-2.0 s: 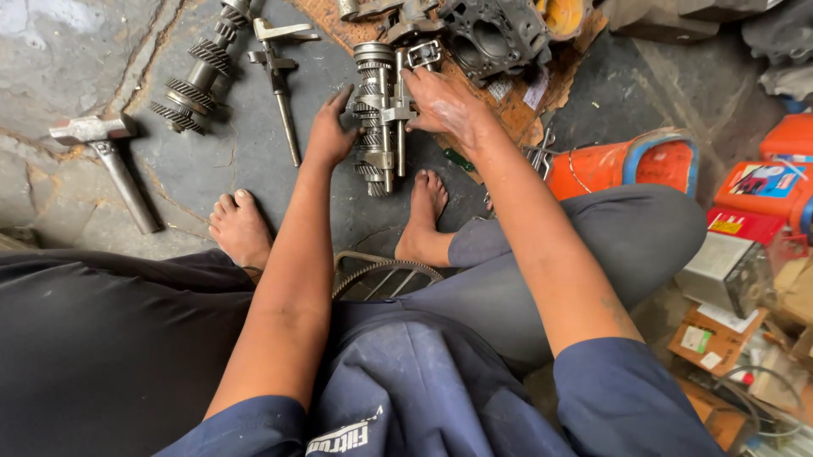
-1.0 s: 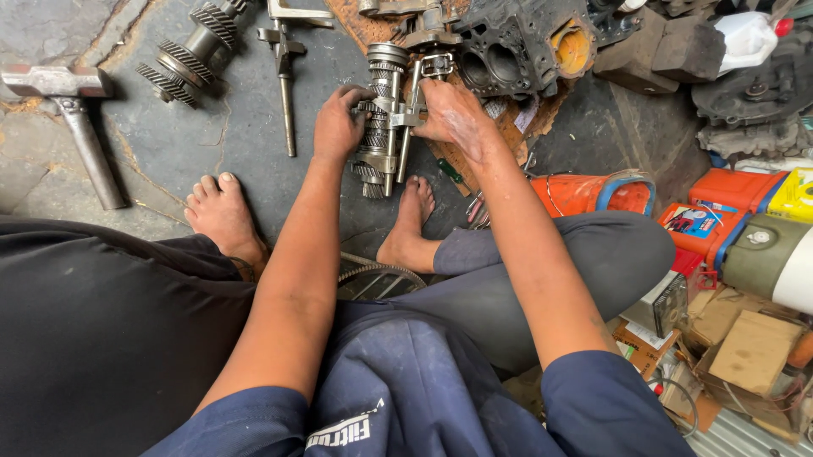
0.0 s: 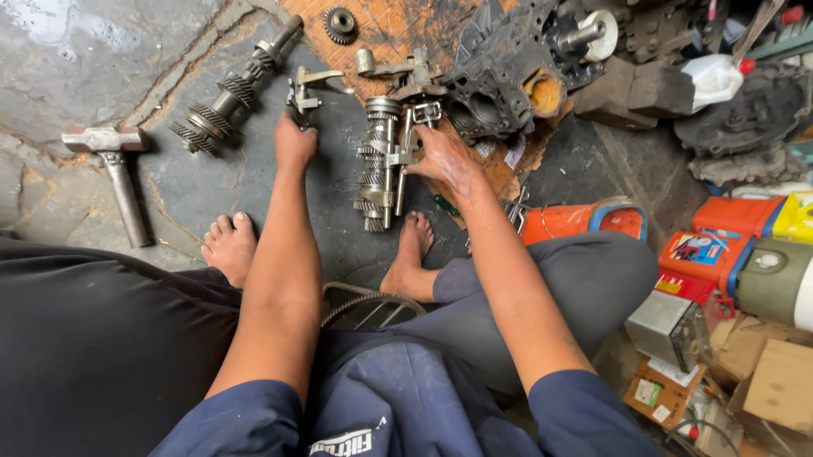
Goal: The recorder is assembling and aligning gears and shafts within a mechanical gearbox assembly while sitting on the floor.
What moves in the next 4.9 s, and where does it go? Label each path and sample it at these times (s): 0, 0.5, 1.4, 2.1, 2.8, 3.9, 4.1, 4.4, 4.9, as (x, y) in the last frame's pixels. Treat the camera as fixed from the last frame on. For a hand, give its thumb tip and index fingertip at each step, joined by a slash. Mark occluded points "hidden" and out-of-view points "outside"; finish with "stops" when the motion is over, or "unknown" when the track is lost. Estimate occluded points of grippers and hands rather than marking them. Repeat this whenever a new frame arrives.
selector rod with long-armed fork: (299, 117) (326, 119) (339, 139) (352, 142) (367, 146) (361, 152) (352, 156) (359, 160) (372, 161)
selector rod with notched bracket: (404, 159) (405, 163) (408, 164) (410, 164) (413, 169) (391, 174) (379, 175) (392, 175) (404, 176)
left hand: (307, 129)/(294, 110) (329, 128)/(315, 104) (341, 113)/(351, 114) (358, 109)/(361, 119) (381, 127)/(370, 130) (373, 138)/(366, 139) (362, 136)/(354, 135) (375, 141)/(372, 142) (383, 147)/(375, 138)
right hand: (407, 173)/(413, 131) (407, 175)/(415, 136) (411, 177)/(420, 137) (412, 176)/(421, 137) (412, 182)/(422, 143) (384, 177)/(390, 150) (383, 183)/(386, 146) (387, 183)/(407, 145) (398, 184)/(421, 157)

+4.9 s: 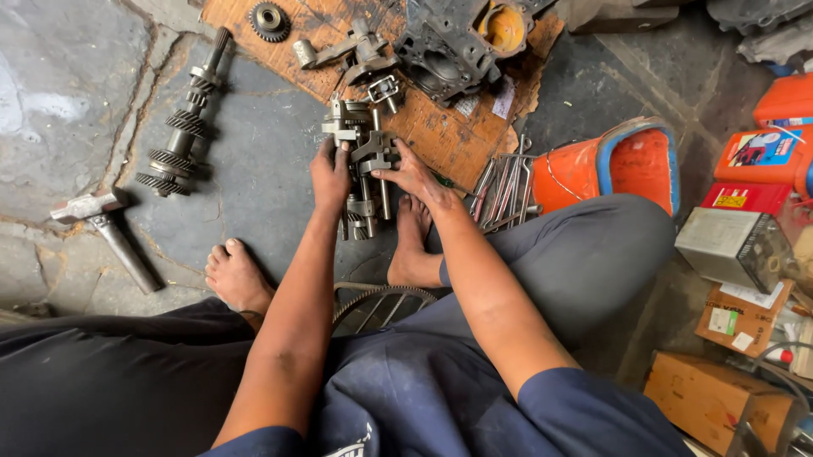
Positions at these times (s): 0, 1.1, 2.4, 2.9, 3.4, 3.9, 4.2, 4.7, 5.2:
gear shaft assembly with shift fork: (360, 171) (364, 168) (363, 162) (365, 186) (351, 184) (362, 183) (363, 188) (364, 194) (374, 188)
selector rod with long-armed fork: (340, 159) (344, 146) (362, 147) (357, 163) (325, 176) (342, 165) (343, 173) (342, 177) (355, 173)
selector rod with notched bracket: (381, 164) (387, 160) (392, 158) (390, 173) (371, 185) (379, 167) (381, 175) (382, 181) (394, 176)
left hand: (344, 143)/(336, 135) (351, 125)/(344, 123) (359, 116)/(324, 109) (353, 113)/(338, 116) (302, 121)/(311, 128) (320, 146)/(321, 141) (346, 167)/(341, 162) (348, 173)/(353, 174) (363, 170)/(365, 170)
right hand: (375, 174)/(395, 138) (381, 172)/(403, 138) (393, 155)/(406, 135) (378, 168)/(397, 144) (344, 187)/(370, 142) (365, 169)/(390, 142) (375, 188)/(378, 167) (396, 198)/(401, 166) (411, 187)/(414, 167)

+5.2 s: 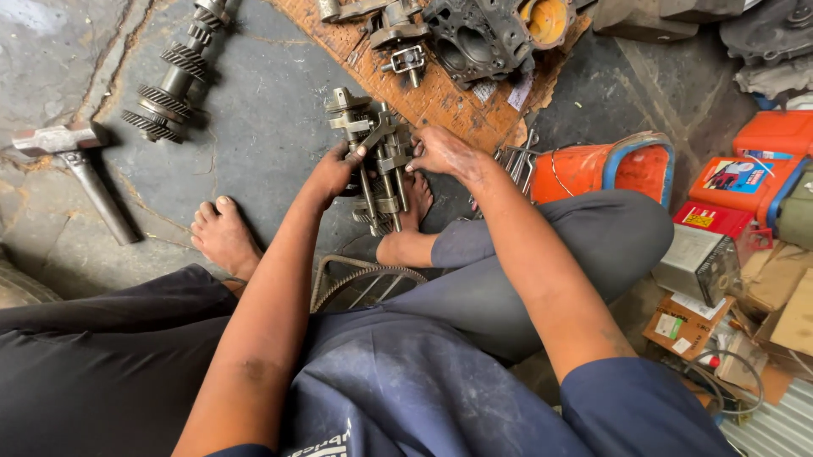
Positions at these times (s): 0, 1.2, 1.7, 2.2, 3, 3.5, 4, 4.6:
gear shaft assembly with shift fork: (373, 168) (374, 171) (394, 169) (402, 215) (397, 170) stops
selector rod with long-armed fork: (354, 150) (354, 154) (363, 155) (371, 199) (363, 156) stops
selector rod with notched bracket: (395, 157) (389, 167) (407, 165) (413, 218) (411, 168) stops
left hand: (365, 148)/(366, 147) (375, 173)/(360, 148) (397, 175)/(374, 146) (377, 165)/(373, 158) (390, 167)/(376, 148) stops
right hand: (412, 172)/(418, 150) (473, 161)/(454, 122) (679, 198)/(683, 153) (637, 219)/(637, 191) (659, 240)/(657, 211) unknown

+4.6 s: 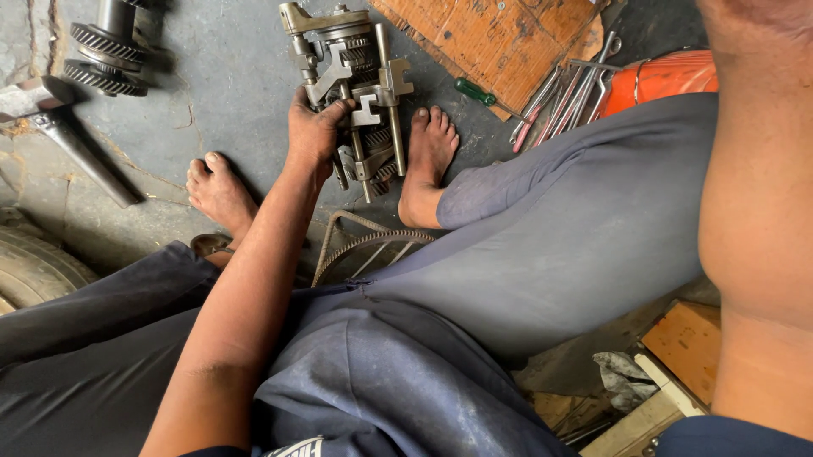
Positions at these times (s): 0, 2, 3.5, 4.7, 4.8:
selector rod with long-armed fork: (315, 94) (319, 71) (323, 49) (326, 58) (326, 50)
selector rod with notched bracket: (390, 95) (407, 92) (412, 60) (400, 81) (392, 80)
left hand: (348, 102)/(329, 85) (342, 81)/(316, 71) (347, 60)/(331, 50) (349, 84)/(339, 74) (351, 89)/(339, 70)

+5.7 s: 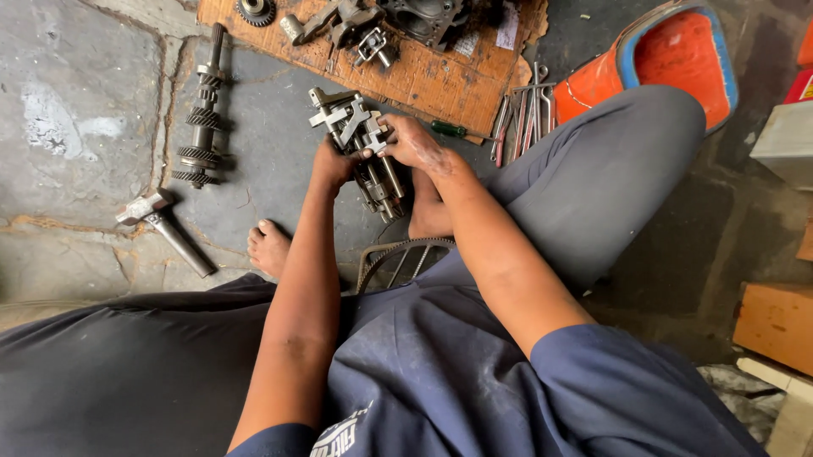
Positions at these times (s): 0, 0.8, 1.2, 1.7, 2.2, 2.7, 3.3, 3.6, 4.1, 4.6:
selector rod with long-armed fork: (339, 140) (350, 139) (351, 139) (350, 139) (353, 139) (359, 139) (350, 137) (351, 135) (349, 134) (345, 129)
selector rod with notched bracket: (384, 150) (380, 141) (382, 141) (379, 141) (377, 142) (381, 142) (378, 137) (376, 134) (375, 135) (366, 140)
left hand: (371, 155)/(346, 134) (361, 160)/(343, 129) (362, 162)/(347, 129) (362, 163)/(348, 131) (366, 162)/(353, 131) (371, 161)/(357, 130) (377, 146)/(331, 96) (392, 150)/(357, 91) (390, 146)/(361, 89) (380, 144)/(362, 89)
right hand: (379, 153)/(375, 126) (391, 146)/(385, 116) (393, 145)/(387, 115) (392, 148)/(386, 116) (393, 150)/(384, 85) (403, 153)/(366, 85) (399, 148)/(371, 83) (403, 132)/(371, 83) (393, 130)/(381, 101) (444, 132)/(434, 113)

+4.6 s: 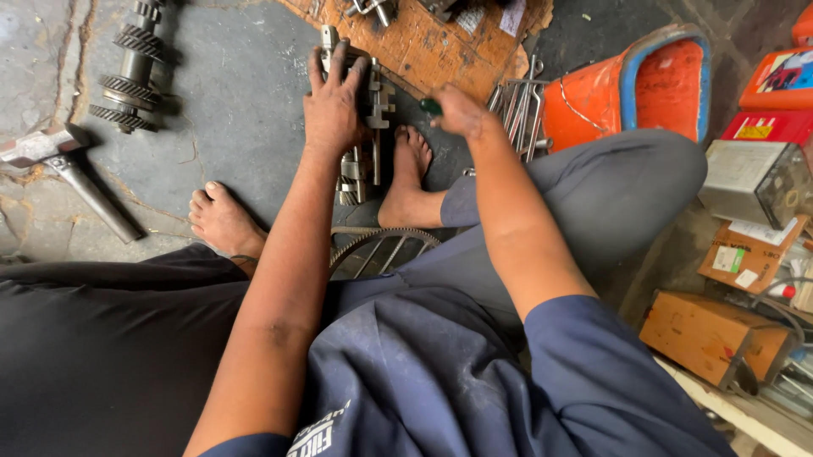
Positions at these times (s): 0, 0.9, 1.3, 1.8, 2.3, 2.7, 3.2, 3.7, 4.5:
green-handled screwdriver: (433, 107) (404, 69) (375, 128) (386, 77) (376, 94) (375, 104) (397, 68) (394, 253) hidden
right hand: (432, 123)/(425, 100) (401, 74)/(398, 56) (381, 123)/(367, 115) (385, 84)/(374, 67) (374, 102)/(366, 90) (373, 105)/(368, 90) (406, 69)/(409, 52) (383, 306)/(392, 272) (453, 128)/(441, 108)

